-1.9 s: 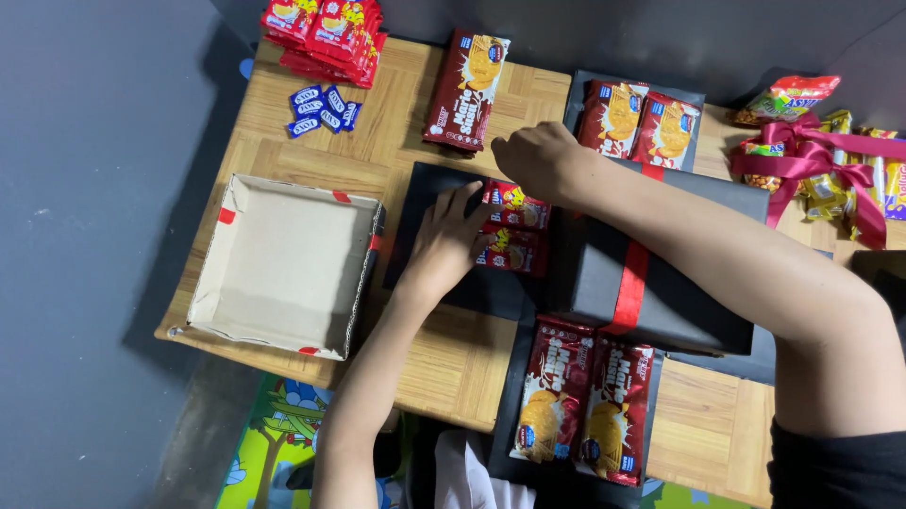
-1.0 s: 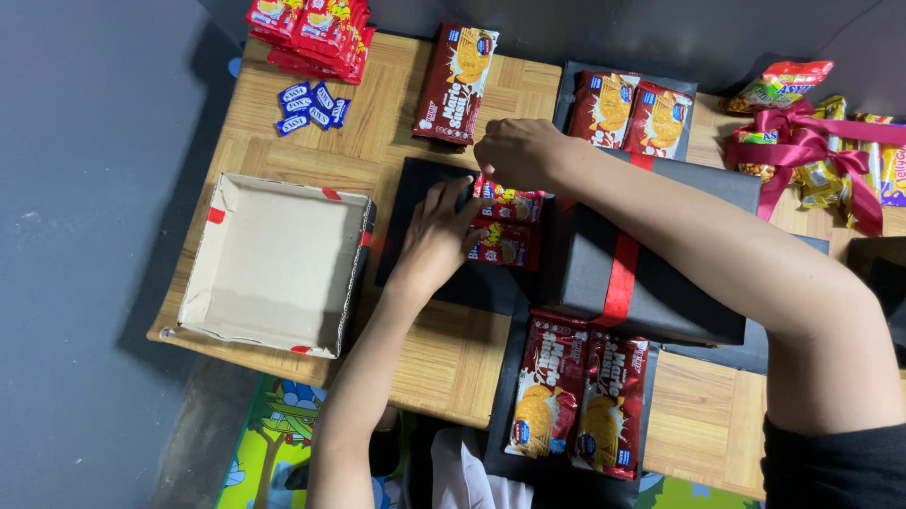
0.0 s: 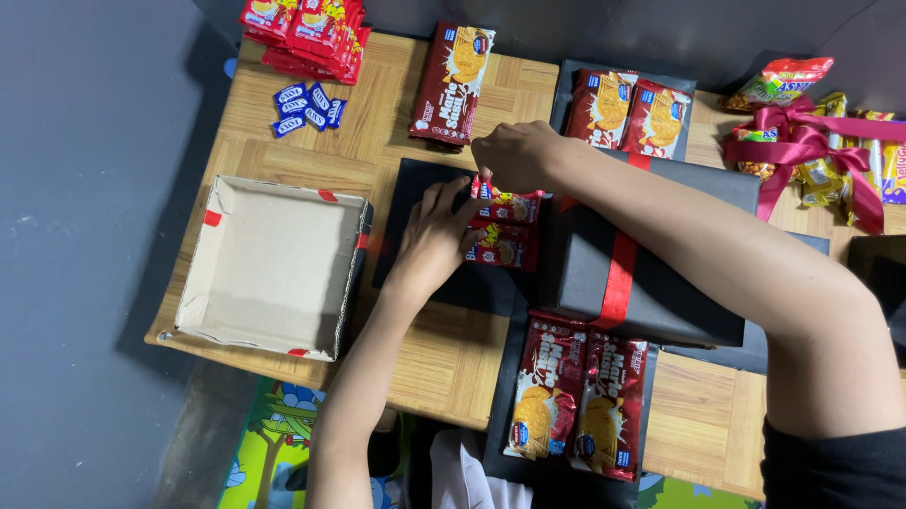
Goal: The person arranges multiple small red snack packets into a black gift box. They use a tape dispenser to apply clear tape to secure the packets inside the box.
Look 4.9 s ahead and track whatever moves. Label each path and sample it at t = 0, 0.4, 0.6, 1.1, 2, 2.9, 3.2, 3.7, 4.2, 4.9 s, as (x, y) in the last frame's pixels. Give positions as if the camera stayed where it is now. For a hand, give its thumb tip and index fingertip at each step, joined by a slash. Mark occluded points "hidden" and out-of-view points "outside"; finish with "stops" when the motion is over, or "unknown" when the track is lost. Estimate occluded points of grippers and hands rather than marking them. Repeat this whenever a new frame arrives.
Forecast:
right hand: (502, 174)/(492, 167) (498, 184)/(494, 184) (500, 195)/(496, 197) (508, 196)/(494, 186) (505, 216)/(503, 216) (513, 213)/(507, 210) (506, 219)/(512, 216) (500, 227)/(498, 206) (496, 224)/(497, 201) (503, 210)/(507, 193)

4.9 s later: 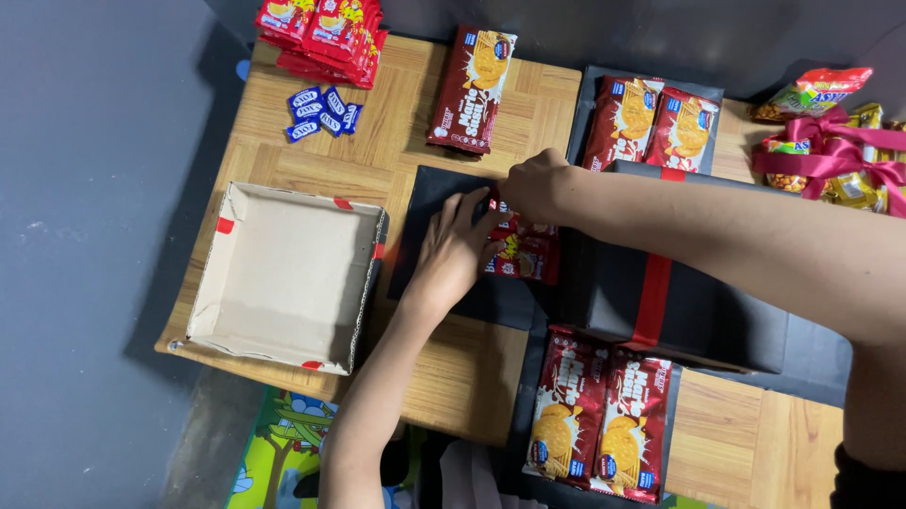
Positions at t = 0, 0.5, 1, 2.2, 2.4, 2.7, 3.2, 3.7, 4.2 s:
small red Biskuat packet: (337, 20) (337, 20) (337, 20) (337, 20) (337, 20) (337, 20) (352, 19) (451, 56) (489, 265)
small red Biskuat packet: (522, 219) (521, 215) (521, 216) (525, 229) (523, 231) (525, 223) (524, 224) (533, 239) (533, 239)
left hand: (495, 245)/(503, 222) (494, 244)/(504, 220) (496, 243)/(502, 220) (342, 113)/(326, 86) (331, 57)/(301, 30) (361, 47)/(320, 9) (343, 53)/(330, 16) (449, 88)/(407, 19) (448, 236)/(444, 197)
right hand: (523, 222)/(527, 203) (525, 200)/(528, 193) (524, 196)/(529, 197) (506, 202)/(509, 192) (507, 202)/(507, 193) (505, 204)/(507, 193) (502, 201)/(505, 191) (468, 97)/(483, 70) (496, 239)/(481, 226)

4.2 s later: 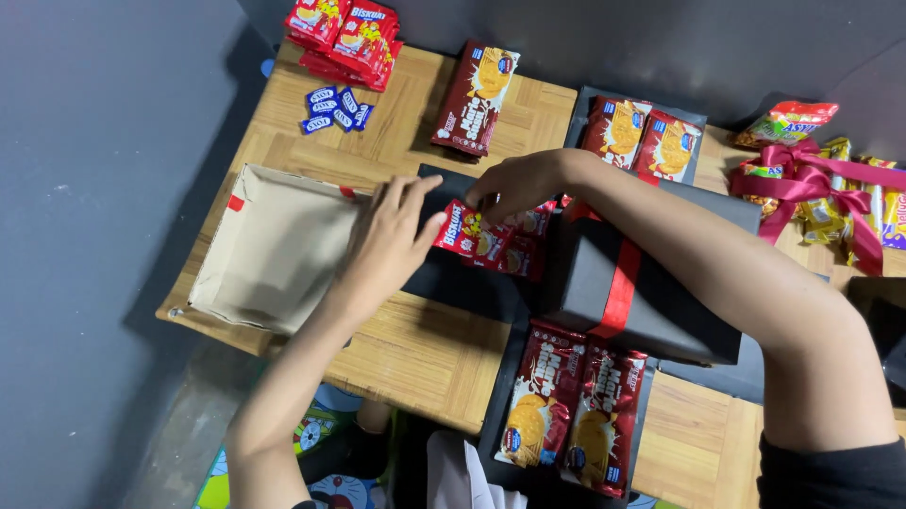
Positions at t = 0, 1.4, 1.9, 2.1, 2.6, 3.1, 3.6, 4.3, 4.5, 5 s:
small red Biskuat packet: (476, 235) (495, 294) (496, 291) (494, 291) (494, 292) (496, 295) (497, 297) (499, 297) (506, 292) (506, 292)
left hand: (442, 218)/(441, 180) (455, 324)/(468, 291) (480, 302)/(478, 286) (480, 310)/(467, 288) (474, 296)/(468, 265) (472, 301)/(472, 268) (475, 301)/(481, 262) (485, 297)/(486, 261) (488, 297)/(486, 262) (477, 294)/(474, 256)
right hand: (487, 225)/(474, 215) (499, 240)/(506, 236) (498, 243)/(503, 237) (501, 241)/(504, 237) (502, 241)/(507, 238) (498, 239)/(512, 240) (497, 246)/(508, 248) (487, 203)/(492, 225) (521, 166)/(521, 182) outside

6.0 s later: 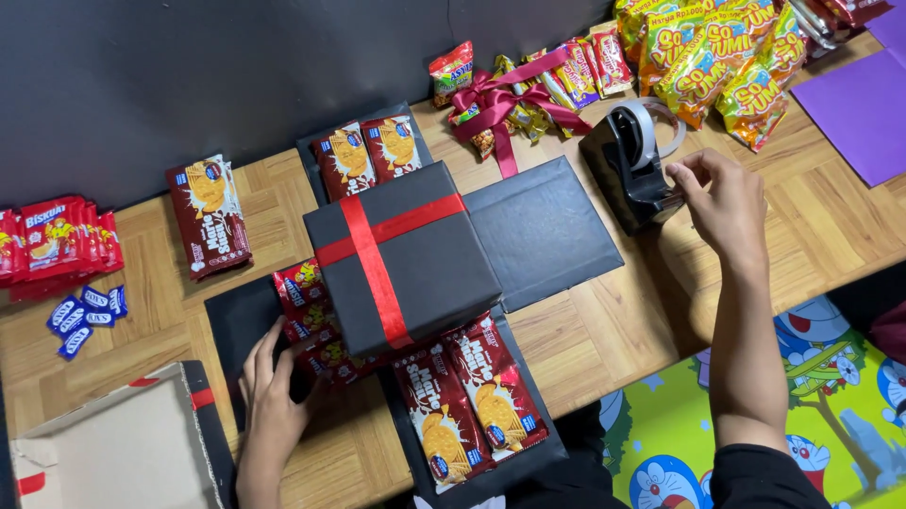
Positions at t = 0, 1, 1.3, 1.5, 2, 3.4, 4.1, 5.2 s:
piece of clear tape: (671, 188) (676, 233) (575, 148) (345, 197) (264, 312) hidden hidden hidden
right hand: (674, 167)/(681, 178) (687, 234)/(675, 228) (605, 195)/(581, 147) (411, 229)/(356, 198) (317, 336)/(288, 314) (336, 330)/(340, 318) (319, 332)/(323, 334) (298, 336)/(304, 336)

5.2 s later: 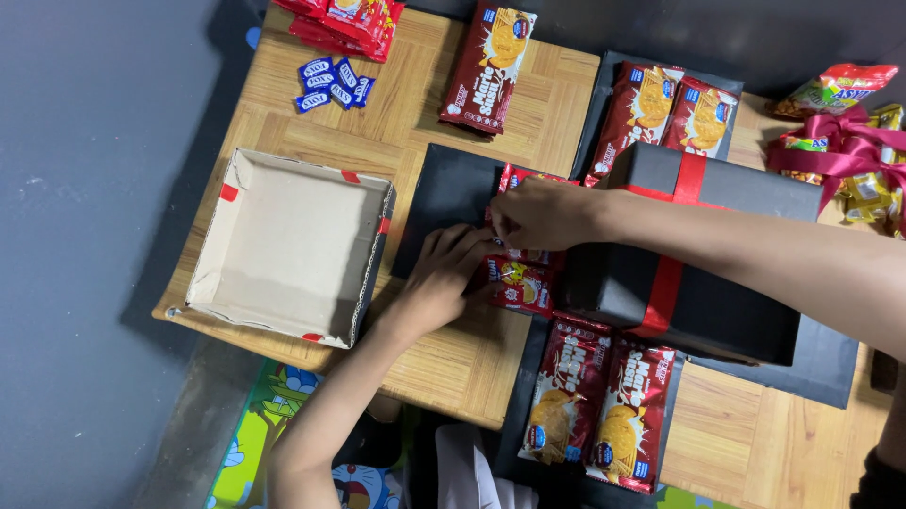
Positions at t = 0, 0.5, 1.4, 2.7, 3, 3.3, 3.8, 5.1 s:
left hand: (503, 288)/(502, 250) (501, 286)/(505, 252) (507, 288)/(501, 249) (501, 287)/(503, 251) (498, 288)/(506, 265) (497, 288)/(501, 267) (499, 287)/(504, 266) (502, 286)/(509, 268)
right hand: (514, 242)/(510, 243) (520, 250)/(520, 248) (520, 253)/(522, 246) (530, 260)/(520, 256) (527, 268)/(526, 264) (525, 266)/(527, 264) (524, 262)/(524, 262) (519, 261)/(520, 255)

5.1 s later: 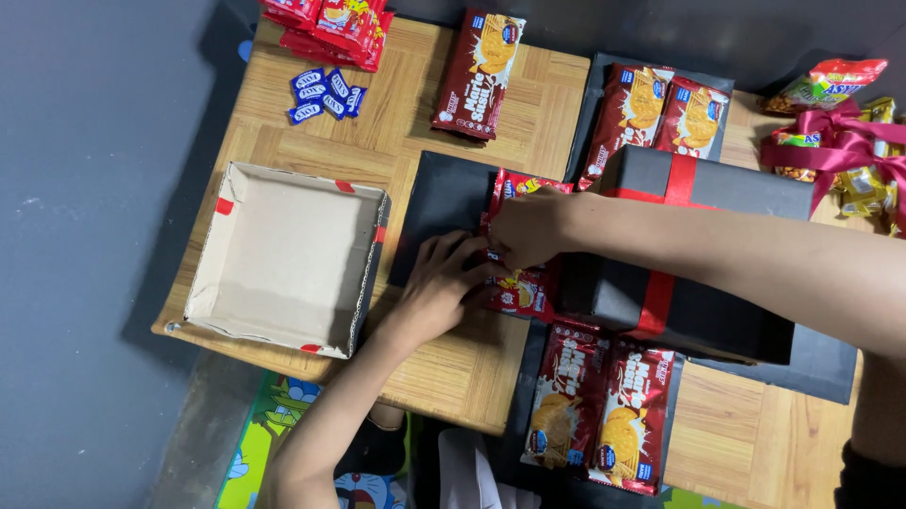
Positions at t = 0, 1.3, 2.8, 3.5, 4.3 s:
small red Biskuat packet: hidden hidden outside outside (452, 204)
left hand: (497, 289)/(503, 272) (495, 290)/(504, 274) (395, 175)/(394, 147) (299, 21)/outside (467, 246)/(439, 183)
right hand: (514, 264)/(515, 258) (522, 247)/(523, 243) (501, 223)/(501, 220) (488, 226)/(486, 225) (466, 195)/(458, 169)

